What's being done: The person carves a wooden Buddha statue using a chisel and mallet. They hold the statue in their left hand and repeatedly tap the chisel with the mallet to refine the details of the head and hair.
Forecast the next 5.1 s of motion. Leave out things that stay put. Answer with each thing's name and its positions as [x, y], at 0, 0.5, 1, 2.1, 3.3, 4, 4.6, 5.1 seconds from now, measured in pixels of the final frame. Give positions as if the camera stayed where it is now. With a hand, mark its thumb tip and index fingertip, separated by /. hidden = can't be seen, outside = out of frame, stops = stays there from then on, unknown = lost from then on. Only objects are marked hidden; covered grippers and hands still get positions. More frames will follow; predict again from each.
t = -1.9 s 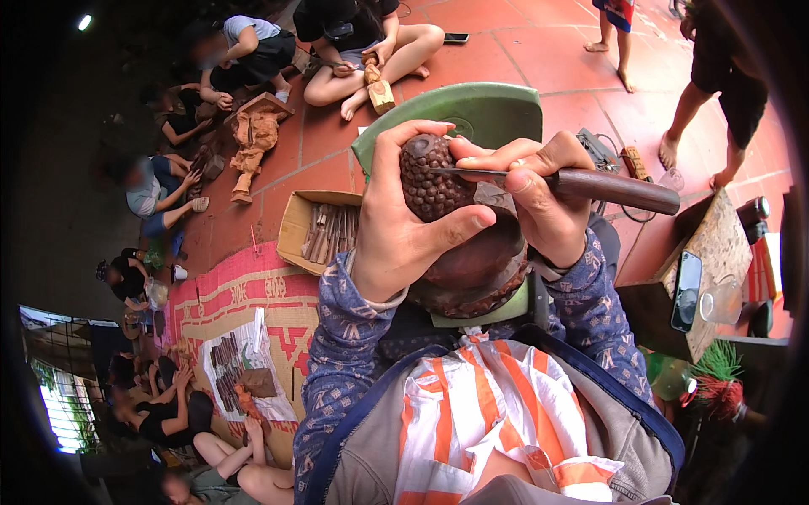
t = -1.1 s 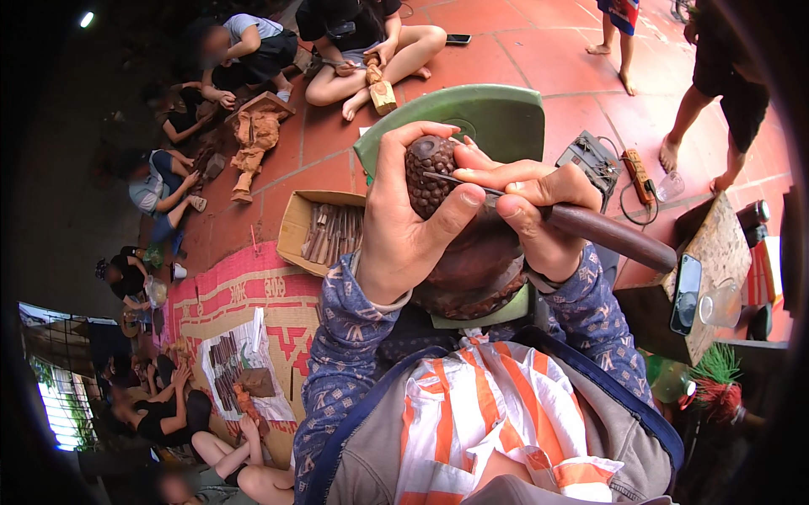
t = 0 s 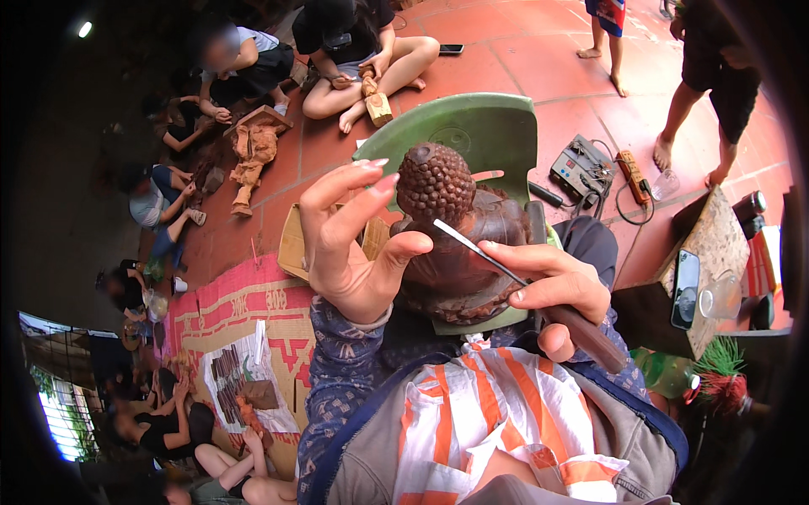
wooden-handled chisel: [541, 298] [546, 277] [516, 268] [500, 267] [571, 350] [515, 309] [492, 276] [504, 285]
dark wooden mallet: [537, 232] [537, 232] [537, 232] [537, 232] [537, 232] [536, 246] [586, 230] [605, 351]
dark wooden Buddha statue: [458, 240] [451, 236] [452, 243] [453, 240] [446, 216] stops
left hand: [440, 231]/[394, 190] [441, 176]/[425, 127] [488, 224]/[447, 125] [479, 216]/[439, 137] [534, 402]/[533, 335] [533, 349]/[547, 335] [512, 331]/[510, 304] [542, 354]/[541, 311]
right hand: [559, 364]/[507, 294] [544, 340]/[519, 279] [492, 292]/[496, 267] [476, 323]/[477, 271] [545, 356]/[537, 318] [531, 295]/[557, 254] [567, 279]/[581, 250] [583, 287]/[607, 297]

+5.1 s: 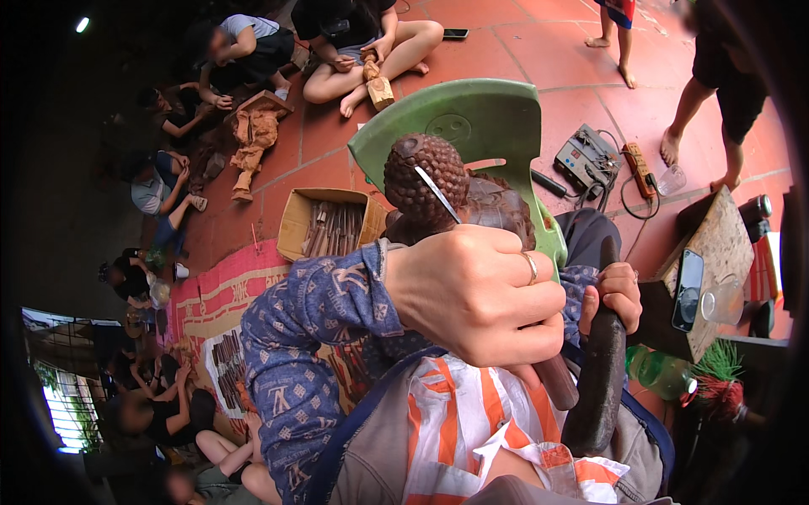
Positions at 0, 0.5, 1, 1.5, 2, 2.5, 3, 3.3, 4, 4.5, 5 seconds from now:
wooden-handled chisel: [498, 285] [523, 283] [535, 265] [550, 273] [556, 278] [563, 278] [611, 240] [615, 208] [614, 158] [559, 105] [621, 210]
dark wooden mallet: [602, 353] [659, 363] [700, 369] [686, 365] [706, 372] [730, 385] hidden hidden hidden hidden hidden
left hand: [535, 359]/[535, 314] [565, 379]/[569, 313] [599, 337]/[597, 310] [591, 365]/[597, 304] [600, 375]/[594, 307] [612, 391]/[619, 305] [674, 315]/[672, 262] [703, 301]/[683, 219] [726, 255]/[711, 124] unknown
right hand: [583, 284]/[607, 297] [627, 286]/[645, 298] [649, 285]/[669, 292] [634, 288]/[655, 293] [648, 290]/[668, 295] [683, 288]/[702, 296] [688, 322]/[716, 267] [722, 290]/[749, 243] unknown

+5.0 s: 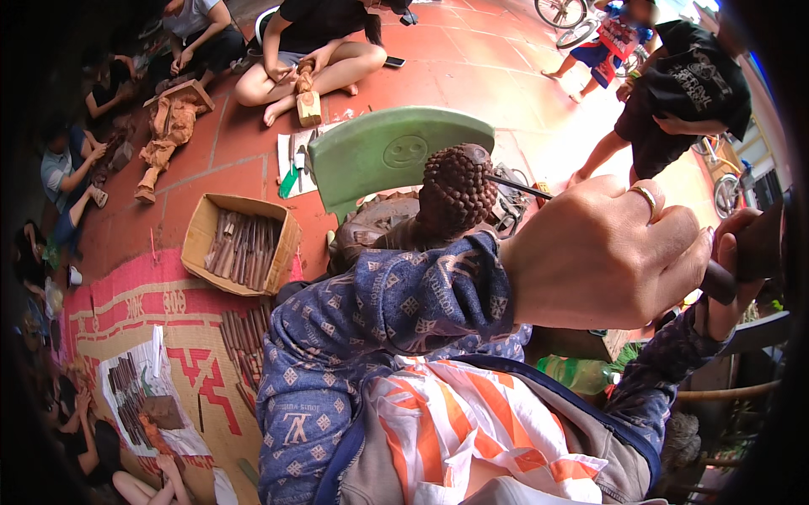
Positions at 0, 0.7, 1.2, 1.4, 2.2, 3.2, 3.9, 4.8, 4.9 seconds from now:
wooden-handled chisel: [613, 227] [482, 316] [499, 332] [530, 337] [576, 264] [555, 308] [390, 297] [318, 240] [317, 239]
dark wooden mallet: [758, 246] [660, 375] [638, 400] [636, 413] [676, 347] [666, 313] [576, 317] [549, 184] [551, 184]
left hand: [661, 271]/[674, 245] [520, 430]/[475, 358] [538, 447]/[487, 355] [574, 442]/[518, 348] [644, 328]/[595, 282] [595, 351]/[608, 314] [467, 320]/[434, 282] [379, 199]/[329, 202] [375, 203]/[329, 203]
right hand: [722, 238]/[732, 215] [623, 316]/[646, 305] [621, 347]/[651, 338] [640, 336]/[664, 348] [641, 271]/[656, 278] [613, 268]/[625, 270] [482, 317]/[508, 307] [484, 238]/[488, 207] [484, 238]/[488, 207]

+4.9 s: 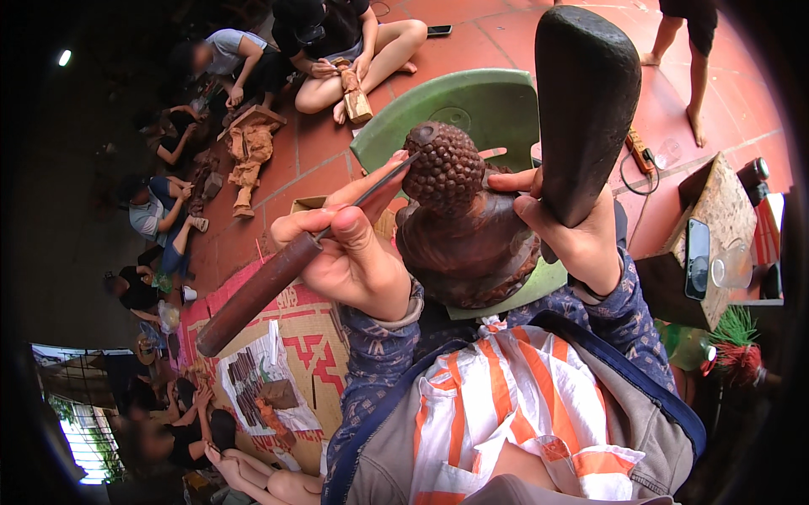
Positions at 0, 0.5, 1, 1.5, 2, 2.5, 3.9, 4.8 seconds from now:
wooden-handled chisel: [307, 247] [320, 271] [320, 266] [324, 246] [322, 237] [320, 261] [332, 279] [350, 291]
left hand: [341, 209]/[323, 213] [365, 202]/[334, 221] [363, 217]/[333, 221] [364, 214]/[333, 209] [365, 209]/[334, 205] [355, 222]/[329, 224] [394, 215]/[346, 220] [403, 228]/[357, 223]

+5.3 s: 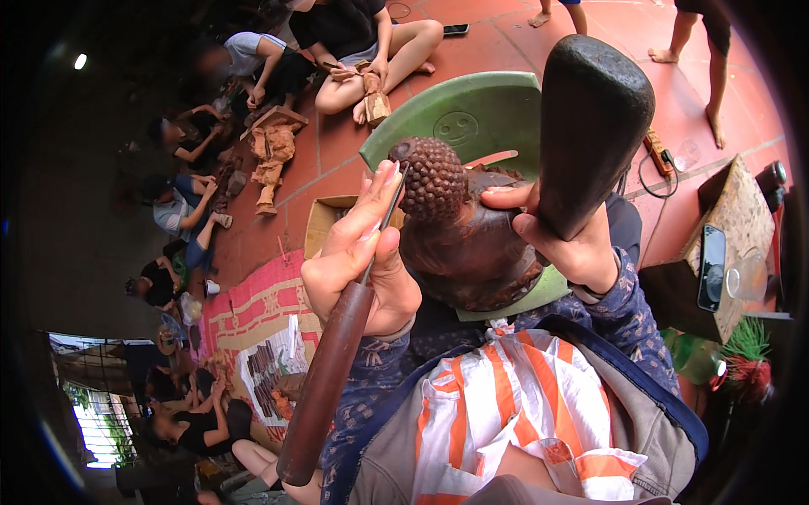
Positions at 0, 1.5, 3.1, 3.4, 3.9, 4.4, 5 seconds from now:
wooden-handled chisel: [350, 306] [342, 307] [331, 297] [335, 299] [300, 257] [267, 260] [372, 214]
dark wooden mallet: [589, 144] [584, 143] [591, 165] [593, 162] [594, 160] [586, 210] [575, 242]
left hand: [401, 229]/[389, 215] [385, 234]/[344, 245] [381, 237]/[344, 234] [384, 232]/[346, 233] [370, 201]/[331, 205] [315, 268]/[315, 256] [396, 261]/[382, 244]
right hand: [517, 223]/[504, 195] [515, 220]/[503, 190] [529, 216]/[519, 204] [528, 214]/[516, 200] [530, 213]/[517, 198] [580, 205]/[581, 210] [579, 242]/[586, 212]

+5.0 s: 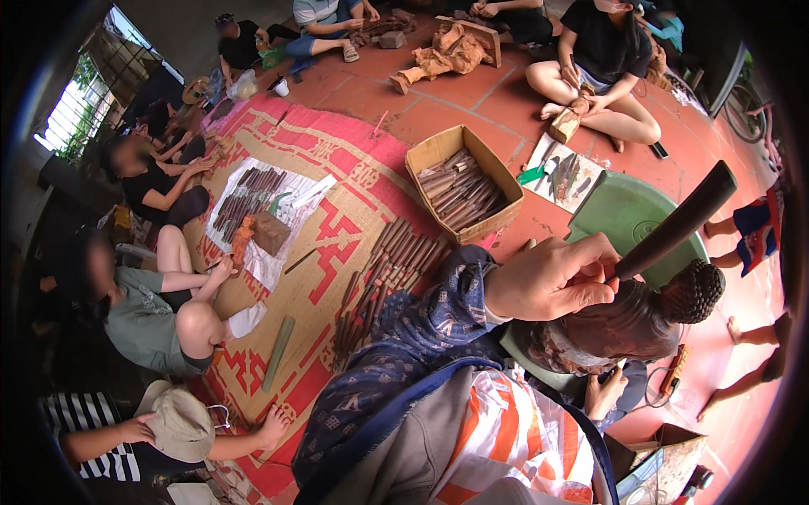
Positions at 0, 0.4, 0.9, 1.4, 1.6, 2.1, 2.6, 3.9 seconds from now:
wooden-handled chisel: [638, 256] [646, 413] [670, 412] [723, 422] [725, 411] [722, 406] [731, 403] [720, 406]
dark wooden mallet: [607, 376] [599, 386] [588, 399] stops
left hand: [615, 301]/[612, 276] [611, 415]/[626, 393] [627, 385]/[623, 360] [659, 357]/[694, 253] [658, 345]/[683, 259] stops
right hand: [597, 375]/[621, 364] [656, 451]/[687, 387] [632, 401]/[654, 385] [711, 375]/[725, 377] [714, 355]/[726, 358] [708, 342]/[721, 348] [714, 338]/[724, 350] [708, 342]/[718, 351]

